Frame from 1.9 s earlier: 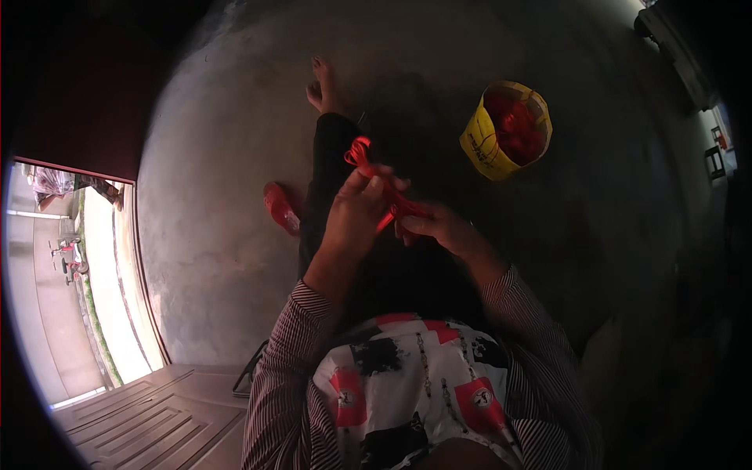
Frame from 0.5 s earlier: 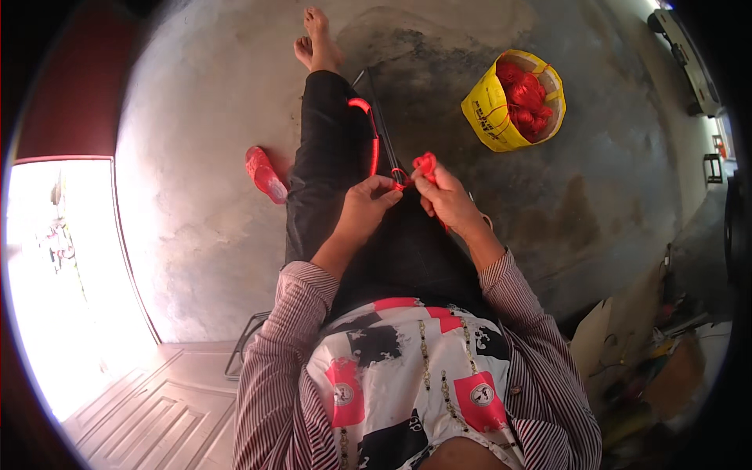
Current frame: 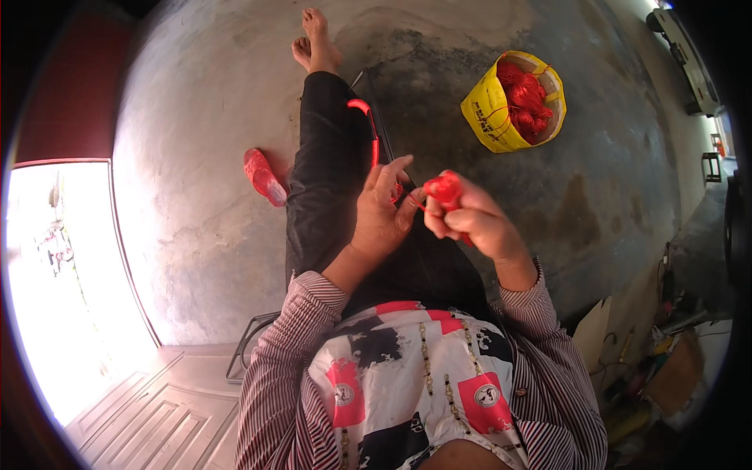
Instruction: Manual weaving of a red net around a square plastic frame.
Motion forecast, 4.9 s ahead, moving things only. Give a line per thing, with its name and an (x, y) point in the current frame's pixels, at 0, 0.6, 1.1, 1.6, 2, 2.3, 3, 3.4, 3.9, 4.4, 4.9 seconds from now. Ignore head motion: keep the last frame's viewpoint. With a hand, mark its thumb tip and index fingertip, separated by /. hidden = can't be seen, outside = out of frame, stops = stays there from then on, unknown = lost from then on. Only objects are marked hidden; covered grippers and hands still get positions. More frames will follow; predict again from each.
bundle of red cord: (445, 195) (397, 176) (523, 187) (459, 197) (464, 207) (404, 189) (463, 177) (512, 198) (410, 214) (416, 192) (439, 162)
left hand: (407, 179)/(399, 163) (376, 158)/(381, 170) (394, 164)/(392, 172) (377, 156)/(387, 174) (414, 205)/(411, 193) (393, 176)/(403, 174) (391, 190)/(386, 179) (399, 208)/(392, 203) (403, 206)/(394, 198) (378, 176)/(383, 184) (393, 171)/(396, 183)
right hand: (438, 216)/(429, 202) (408, 186)/(407, 164) (540, 149)/(530, 156) (449, 202)/(456, 209) (474, 192)/(454, 204) (434, 190)/(415, 212) (475, 178)/(470, 173) (516, 180)/(518, 176) (414, 221)/(407, 203) (417, 193)/(410, 181) (446, 166)/(439, 151)

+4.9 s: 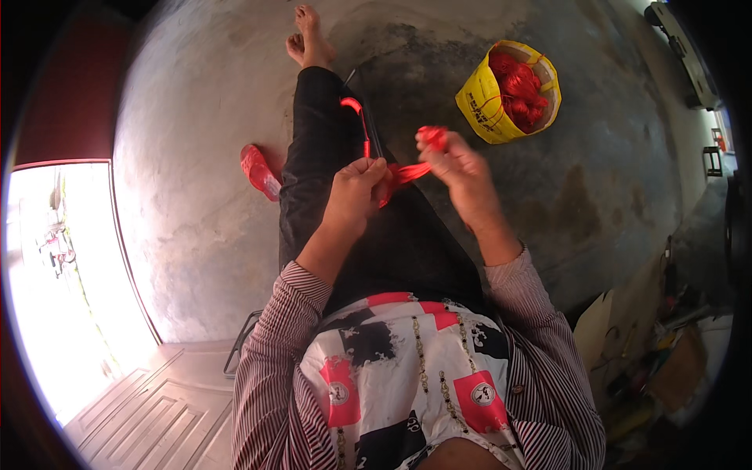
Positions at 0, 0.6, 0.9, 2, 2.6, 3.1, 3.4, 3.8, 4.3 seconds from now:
bundle of red cord: (428, 150) (411, 169) (457, 200) (350, 168) (416, 179) (577, 203) (415, 178) (448, 191) (406, 181)
left hand: (382, 161)/(385, 173) (382, 166)/(382, 177) (379, 168)/(378, 174) (342, 155)/(350, 142) (366, 177)/(358, 152) (381, 194)/(369, 164) (383, 193)/(372, 163) (390, 198)/(378, 150) (369, 180)/(370, 187)
right hand: (434, 154)/(427, 140) (407, 173)/(404, 178) (447, 196)/(454, 205) (427, 160)/(411, 175) (439, 181)/(444, 184) (595, 183)/(587, 174) (412, 185)/(410, 177) (436, 210)/(439, 206) (401, 199)/(392, 183)

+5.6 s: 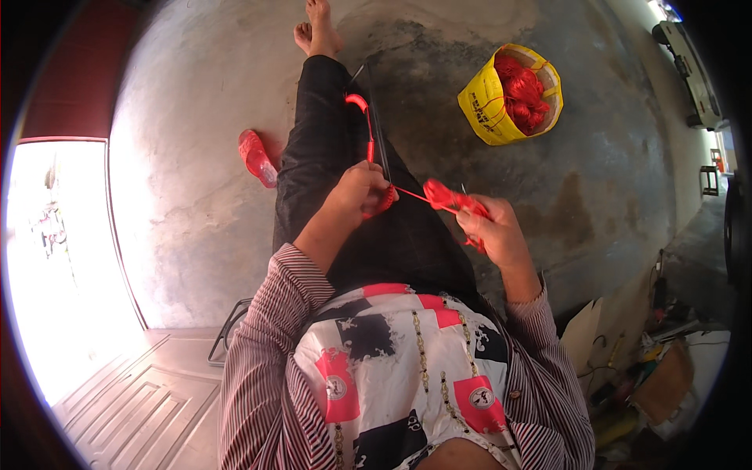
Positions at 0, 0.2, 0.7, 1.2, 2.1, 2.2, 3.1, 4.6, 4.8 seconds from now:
bundle of red cord: (458, 203) (487, 187) (355, 150) (387, 147) (497, 198) (545, 204) (472, 200) (408, 173) (452, 190)
left hand: (381, 172)/(384, 174) (378, 174)/(378, 174) (353, 144)/(361, 138) (368, 173)/(366, 166) (375, 175)/(374, 152) (376, 179)/(377, 155) (390, 196)/(379, 160) (376, 177)/(380, 185) (382, 181)/(384, 185)
right hand: (461, 205)/(465, 217) (482, 185)/(476, 195) (435, 164)/(422, 174) (408, 179)/(409, 169) (547, 190)/(535, 185) (589, 182)/(582, 171) (453, 216)/(460, 207) (411, 185)/(413, 195) (446, 200)/(451, 214)

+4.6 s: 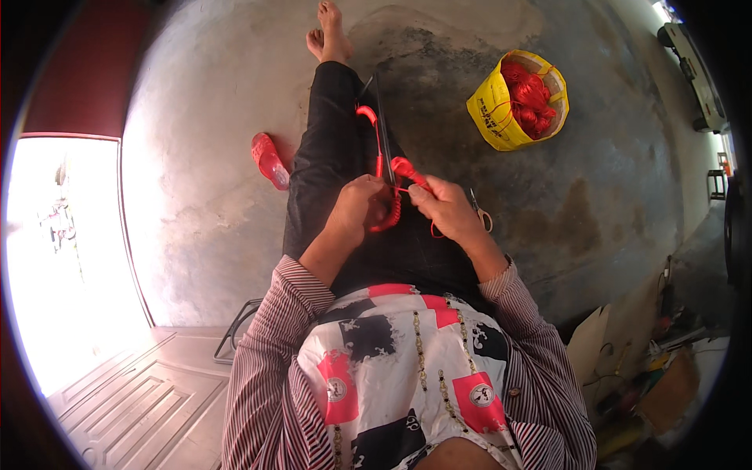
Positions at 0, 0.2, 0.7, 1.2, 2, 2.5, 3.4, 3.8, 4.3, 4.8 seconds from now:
bundle of red cord: (412, 176) (455, 192) (437, 205) (395, 164) (441, 192) (454, 200) (544, 177) (465, 168) (471, 189) (361, 162)
left hand: (381, 179)/(385, 187) (388, 183)/(390, 188) (423, 201)/(428, 191) (374, 195)/(379, 178) (386, 193)/(389, 168) (397, 194)/(390, 151) (385, 168)/(390, 180) (385, 176)/(385, 186) (384, 183)/(386, 186) (366, 161)/(375, 150)
right hand: (415, 187)/(418, 197) (450, 202)/(455, 215) (435, 204)/(414, 225) (398, 195)/(396, 184) (446, 182)/(444, 172) (451, 210)/(447, 201) (589, 158)/(571, 152) (475, 153)/(458, 154) (460, 191)/(460, 202) (424, 189)/(409, 207)

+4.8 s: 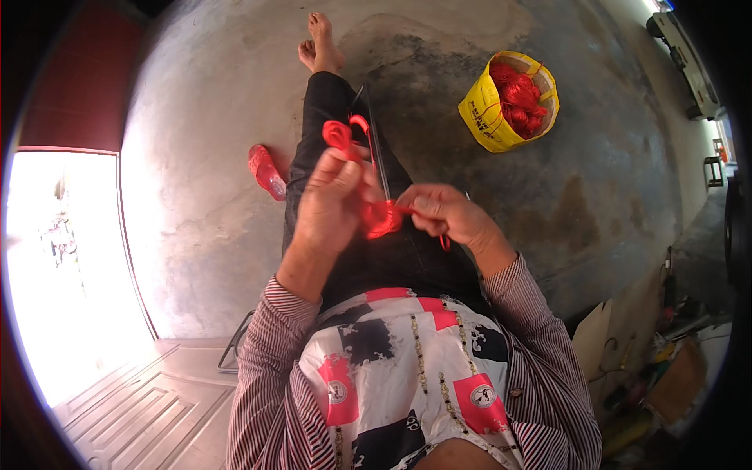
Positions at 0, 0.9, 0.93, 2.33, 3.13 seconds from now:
bundle of red cord: (355, 170) (562, 200) (546, 199) (395, 192) (407, 169)
left hand: (359, 169)/(367, 158) (382, 197)/(382, 175) (383, 199)/(383, 177) (364, 176)/(369, 181) (378, 181)/(380, 190)
right hand: (417, 194)/(404, 212) (576, 168)/(578, 167) (546, 164)/(548, 158) (394, 204)/(392, 182) (412, 178)/(405, 180)

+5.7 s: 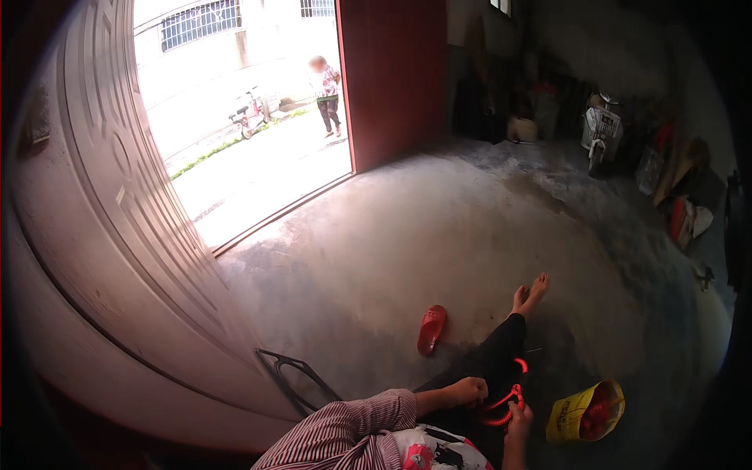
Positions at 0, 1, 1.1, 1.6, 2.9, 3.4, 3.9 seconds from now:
left hand: (485, 394)/(484, 395) (484, 393)/(483, 395) (485, 395)/(484, 397) (483, 392)/(483, 393) (480, 396)/(517, 377) (470, 404)/(503, 384) (471, 403)/(500, 383)

